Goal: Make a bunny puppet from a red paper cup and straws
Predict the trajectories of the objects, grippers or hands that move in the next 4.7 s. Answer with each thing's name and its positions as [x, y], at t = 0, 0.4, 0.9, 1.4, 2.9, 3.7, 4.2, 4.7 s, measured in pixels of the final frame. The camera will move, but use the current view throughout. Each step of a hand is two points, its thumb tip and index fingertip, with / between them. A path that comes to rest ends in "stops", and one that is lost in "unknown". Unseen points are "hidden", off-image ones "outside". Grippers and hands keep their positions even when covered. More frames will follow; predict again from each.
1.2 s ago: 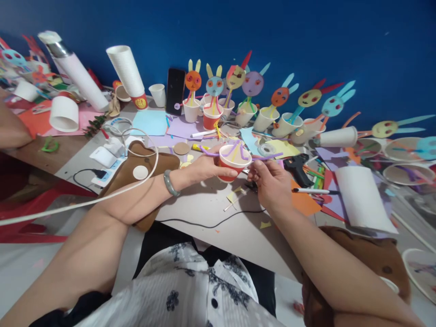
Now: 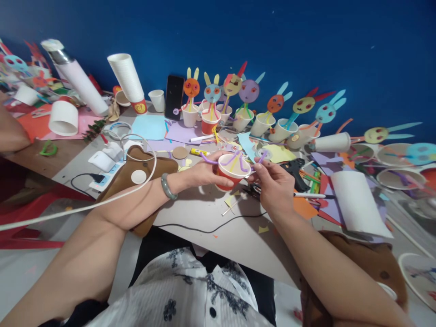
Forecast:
left hand: [236, 186]/[241, 155] [234, 190]/[242, 157] [236, 182]/[240, 157] [240, 184]/[242, 167] [228, 152]/[224, 152] [227, 147]/[221, 149] [227, 147]/[222, 153] [225, 142]/[222, 151]
right hand: [252, 162]/[253, 160] [249, 165]/[252, 162] [251, 162]/[249, 162] [228, 183]/[235, 168] [230, 179]/[241, 160] [230, 179]/[239, 164] stops

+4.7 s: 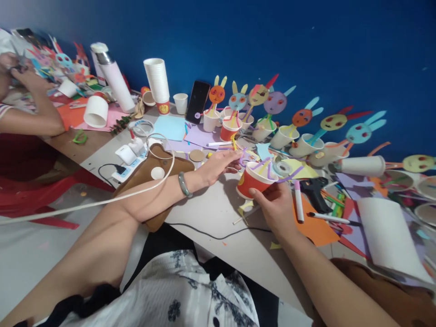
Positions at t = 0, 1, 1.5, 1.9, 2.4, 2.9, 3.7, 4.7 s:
red paper cup with purple and yellow straws: [255, 182] [249, 175] [245, 181] [244, 182] [237, 184] [234, 183] [232, 180] [232, 180]
left hand: [249, 151]/[242, 159] [254, 181]/[254, 158] [247, 174]/[246, 154] [251, 177]/[245, 160] [244, 170]/[241, 172] [243, 168]/[240, 170] [237, 134]/[228, 145] [211, 159]/[213, 161]
right hand: [248, 186]/[259, 177] [256, 181]/[260, 171] [261, 177]/[264, 178] [258, 179]/[262, 184] [251, 182]/[255, 186] [259, 186]/[267, 170] [265, 202]/[262, 193] [291, 172]/[290, 166]

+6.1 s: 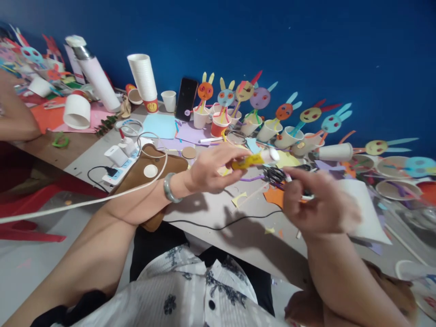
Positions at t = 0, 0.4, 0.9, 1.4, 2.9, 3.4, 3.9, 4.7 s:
red paper cup with purple and yellow straws: [228, 172] [228, 172] [224, 172] [228, 173] [231, 188] [230, 192] stops
yellow glue stick: [253, 160] [272, 177] [259, 191] [240, 182] [276, 183] [262, 181] [262, 181] [260, 184]
left hand: [245, 170]/[251, 157] [251, 186]/[246, 143] [219, 174]/[230, 150] [230, 187]/[244, 167] [248, 176]/[242, 169] [251, 182]/[247, 175] [249, 180]/[250, 177] [253, 180]/[250, 176]
right hand: [282, 176]/[285, 163] [263, 179]/[258, 172] [246, 193]/[243, 187] [237, 191]/[227, 179] [254, 192]/[259, 174] [252, 181]/[255, 173] [251, 180]/[254, 172] [249, 185]/[252, 177]

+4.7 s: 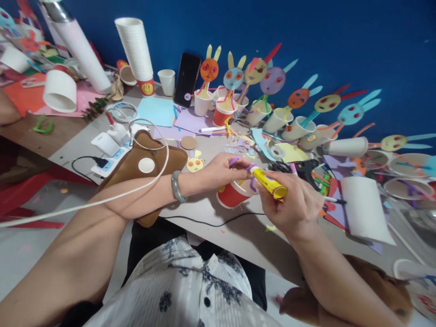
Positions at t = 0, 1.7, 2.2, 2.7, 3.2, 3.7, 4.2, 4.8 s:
red paper cup with purple and yellow straws: [235, 192] [238, 187] [239, 188] [243, 191] [247, 193] [246, 194] [246, 189] [243, 193]
yellow glue stick: [268, 182] [306, 173] [280, 170] [283, 170] [286, 172] [284, 172] [294, 182] [273, 181]
left hand: [260, 177]/[256, 171] [263, 171]/[253, 166] [264, 172]/[258, 170] [266, 174]/[260, 171] [268, 173]/[260, 175] [267, 176]/[259, 178] [263, 168]/[254, 168] [260, 175]/[257, 172]
right hand: [254, 181]/[259, 173] [283, 175]/[299, 159] [256, 174]/[270, 161] [260, 175]/[272, 161] [263, 175]/[276, 163] [262, 175]/[273, 164] [274, 181]/[284, 166] [258, 179]/[264, 171]

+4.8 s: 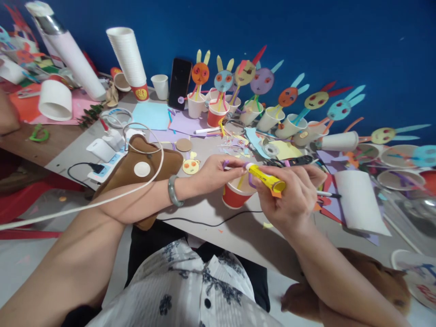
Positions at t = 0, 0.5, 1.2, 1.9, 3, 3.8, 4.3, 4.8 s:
yellow glue stick: [266, 178] [267, 183] [264, 182] [264, 182] [280, 181] [259, 183] [261, 183] [264, 183]
left hand: [253, 173]/[250, 170] [253, 170]/[249, 170] [250, 168]/[250, 168] [246, 169]/[250, 169] stops
right hand: [251, 177]/[256, 169] [255, 182]/[258, 174] [252, 181]/[254, 174] [252, 183]/[255, 176] [261, 179]/[270, 169] [250, 183]/[254, 177] [252, 183]/[255, 177] [252, 182]/[257, 175]

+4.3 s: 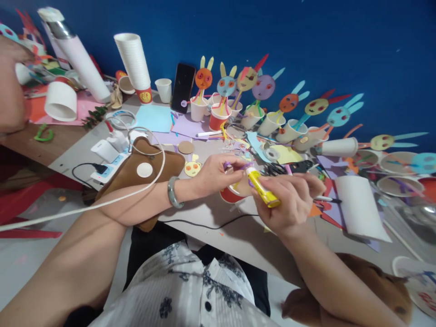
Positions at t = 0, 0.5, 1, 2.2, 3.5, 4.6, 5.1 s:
red paper cup with purple and yellow straws: [235, 189] [236, 189] [236, 188] [227, 159] [230, 173] stops
yellow glue stick: [262, 187] [265, 187] [275, 183] [264, 167] [241, 175] stops
left hand: [246, 173]/[249, 172] [245, 173]/[248, 171] [244, 173]/[249, 172] [225, 137]/[226, 138] [236, 155]/[229, 156] [238, 156]/[233, 153] [239, 153]/[232, 149]
right hand: [253, 186]/[257, 181] [254, 185]/[258, 179] [259, 181]/[265, 175] [262, 166]/[258, 159] [264, 168]/[266, 167] [240, 306]/[230, 294] [229, 273]/[222, 271]

